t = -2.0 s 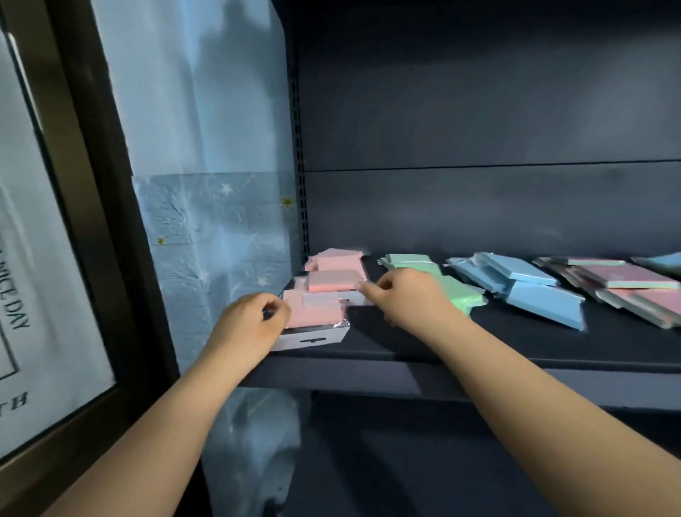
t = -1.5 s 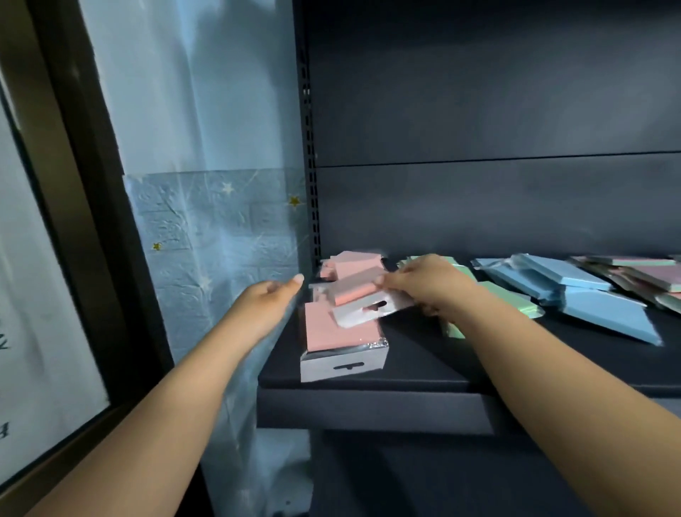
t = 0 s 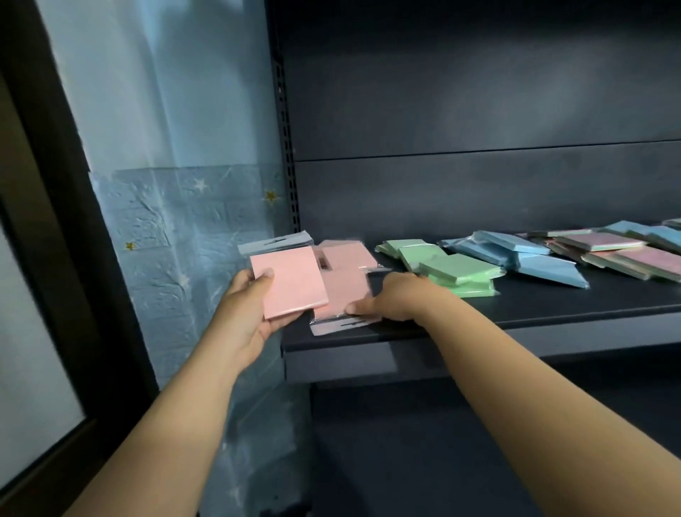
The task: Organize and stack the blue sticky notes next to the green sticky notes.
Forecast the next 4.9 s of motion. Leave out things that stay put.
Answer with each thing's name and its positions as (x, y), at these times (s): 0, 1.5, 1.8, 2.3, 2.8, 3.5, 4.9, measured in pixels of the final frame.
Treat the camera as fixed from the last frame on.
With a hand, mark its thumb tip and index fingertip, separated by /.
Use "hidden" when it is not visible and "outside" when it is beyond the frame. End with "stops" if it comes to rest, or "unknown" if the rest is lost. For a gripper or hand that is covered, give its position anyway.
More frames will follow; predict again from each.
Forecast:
pink sticky note pack: (345, 294) (306, 255) (301, 281) (283, 283) (285, 285) hidden hidden
pink sticky note pack: hidden hidden hidden (345, 290) (356, 281) (301, 276) (272, 280)
left hand: (269, 268)/(275, 264) (307, 248)/(301, 235) (299, 283)/(295, 257) (278, 279)/(280, 263) (279, 274)/(282, 269) (292, 250)/(281, 247) (269, 272)/(266, 262)
right hand: (343, 304)/(381, 292) (329, 250)/(318, 258) (319, 287)/(325, 293) (356, 263)/(381, 279) (354, 271)/(369, 275) (308, 265)/(311, 246) (347, 260)/(367, 260)

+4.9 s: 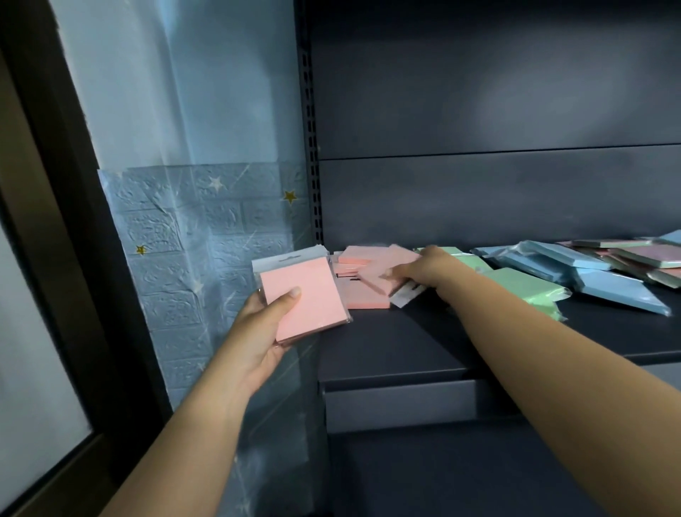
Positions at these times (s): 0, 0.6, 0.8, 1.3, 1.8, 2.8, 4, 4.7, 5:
pink sticky note pack: (302, 297) (316, 296) (316, 302) hidden hidden hidden hidden hidden hidden
pink sticky note pack: (387, 270) (399, 281) (378, 295) (348, 297) (351, 299) (288, 296) (294, 307) hidden hidden
pink sticky note pack: (362, 295) hidden hidden hidden hidden (361, 298) (406, 300) (357, 288) (351, 302)
left hand: (298, 288)/(295, 276) (312, 285)/(303, 271) (319, 257)/(305, 266) (359, 304)/(325, 272) (373, 307)/(335, 265) (289, 292)/(286, 281) (300, 303)/(298, 297) (358, 303)/(326, 270) (366, 294)/(329, 258)
right hand: (382, 272)/(402, 272) (390, 250)/(396, 234) (358, 270)/(370, 247) (347, 254)/(335, 248) (350, 243)/(340, 262) (354, 300)/(386, 289) (407, 303)/(409, 286) (375, 270)/(352, 261) (373, 290)/(346, 277)

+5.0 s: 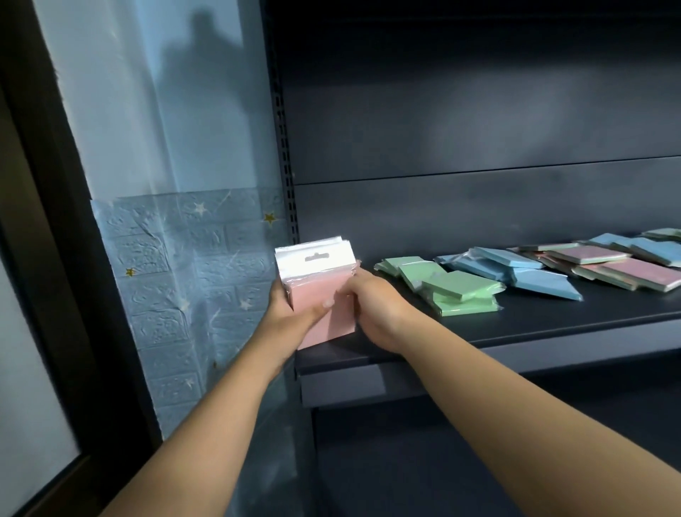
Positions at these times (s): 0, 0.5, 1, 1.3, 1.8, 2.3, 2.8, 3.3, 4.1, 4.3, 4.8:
pink sticky note pack: (322, 304) (317, 307) (282, 287) (277, 284) (291, 281) (292, 293) hidden hidden hidden hidden hidden
pink sticky note pack: (336, 267) (336, 267) (336, 267) (335, 267) (344, 255) (329, 276) (330, 289) (331, 293) (265, 283) (264, 286) (284, 273)
pink sticky note pack: hidden hidden (334, 281) (334, 281) hidden hidden hidden hidden (326, 274) (333, 276) (342, 238)
left hand: (334, 296)/(302, 268) (335, 306)/(302, 279) (282, 281)/(283, 278) (277, 279)/(281, 275) (291, 275)/(289, 276) (290, 251)/(294, 272) (342, 272)/(301, 255) (337, 294)/(308, 268) (271, 284)/(275, 280) (268, 285)/(273, 283) (282, 258)/(289, 273)
right hand: (339, 292)/(317, 283) (340, 298)/(325, 283) (351, 266)/(358, 272) (336, 262)/(348, 268) (344, 260)/(346, 236) (329, 283)/(319, 259) (333, 237)/(316, 251) (342, 236)/(317, 264) (315, 269)/(349, 269) (333, 272)/(351, 273) (343, 249)/(341, 244)

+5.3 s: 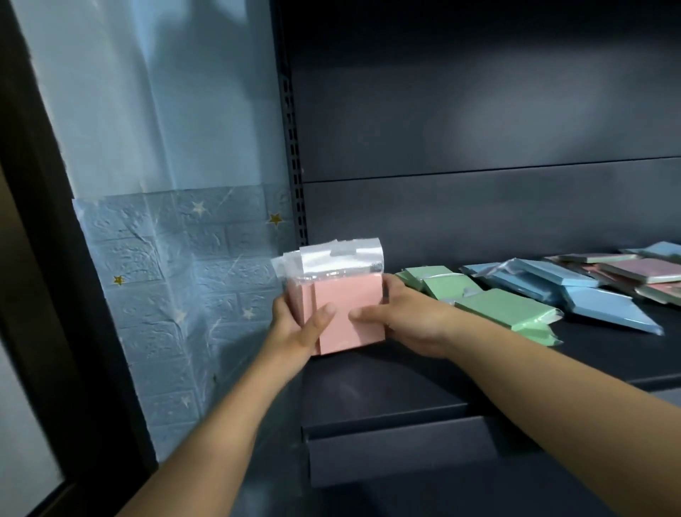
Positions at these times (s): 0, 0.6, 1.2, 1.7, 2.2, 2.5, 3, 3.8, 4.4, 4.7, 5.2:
pink sticky note pack: (348, 310) (343, 321) (287, 299) (272, 295) (272, 296) (293, 292) hidden hidden hidden hidden hidden
pink sticky note pack: (347, 288) (347, 288) (347, 288) (337, 289) (353, 276) (338, 248) (361, 292) hidden hidden hidden hidden
stack of pink sticky note packs: hidden hidden hidden hidden hidden hidden (326, 306) (354, 314) (341, 271) stops
left hand: (343, 296)/(302, 286) (362, 328)/(326, 280) (311, 299)/(292, 286) (274, 288)/(275, 287) (275, 287)/(276, 287) (300, 278)/(303, 277) (346, 303)/(319, 267) (369, 328)/(349, 277) (329, 272)/(336, 281) (326, 255)/(329, 271) (318, 251)/(334, 257)
right hand: (344, 312)/(353, 284) (337, 265)/(333, 269) (367, 273)/(376, 284) (322, 290)/(356, 289) (354, 282)/(357, 275) (343, 247)/(339, 241) (358, 295)/(345, 265) (351, 316)/(342, 281) (339, 263)/(339, 273) (330, 248)/(344, 268) (348, 234)/(338, 258)

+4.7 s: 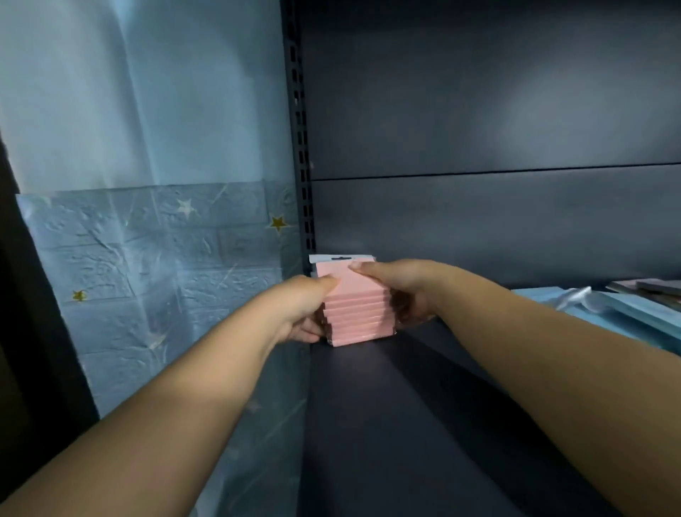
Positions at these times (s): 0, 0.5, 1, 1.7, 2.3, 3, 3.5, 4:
left hand: (339, 276)/(342, 295) (329, 269)/(348, 276) (341, 268)/(359, 278) (327, 270)/(346, 275) (319, 250)/(332, 266) (341, 260)/(343, 269) (337, 299)/(338, 290) (343, 314)/(341, 299)
right hand: (345, 267)/(361, 294) (367, 248)/(354, 279) (377, 245)/(360, 273) (368, 259)/(357, 272) (383, 243)/(354, 276) (367, 257)/(361, 273) (374, 270)/(360, 285) (374, 304)/(365, 300)

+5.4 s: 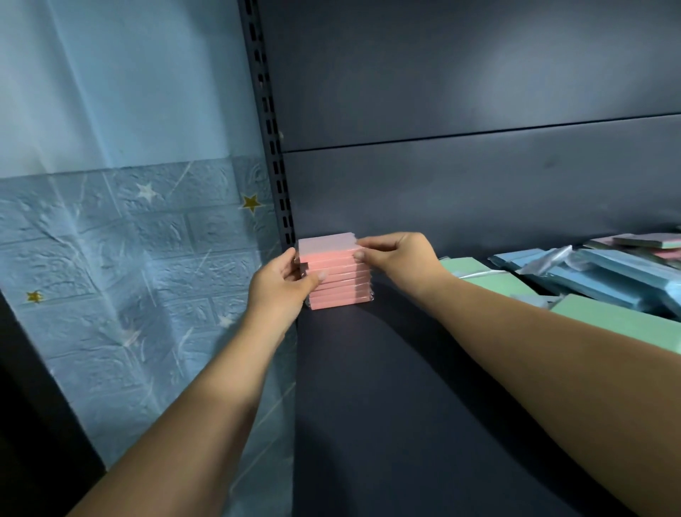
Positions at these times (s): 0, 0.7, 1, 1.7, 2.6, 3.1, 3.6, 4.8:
stack of pink sticky note packs: (335, 272) (334, 272) (336, 271) (374, 275) stops
green sticky note pack: (619, 321) (619, 321) (619, 321) (619, 321) outside outside (642, 338) (539, 423)
green sticky note pack: hidden hidden hidden (550, 336) (550, 336) (550, 336) (550, 336) (483, 337)
left hand: (323, 272)/(306, 243) (308, 244)/(306, 243) (314, 244)/(305, 243) (387, 244)/(379, 269) (616, 282)/(639, 300) (634, 299)/(660, 291) (608, 250)/(592, 251) (538, 281)/(510, 284)
right hand: (351, 253)/(352, 242) (348, 252)/(351, 245) (350, 249)/(351, 244) (490, 236)/(529, 254) (655, 255)/(653, 260) outside/(679, 225) (647, 226)/(655, 228) (544, 325)/(506, 226)

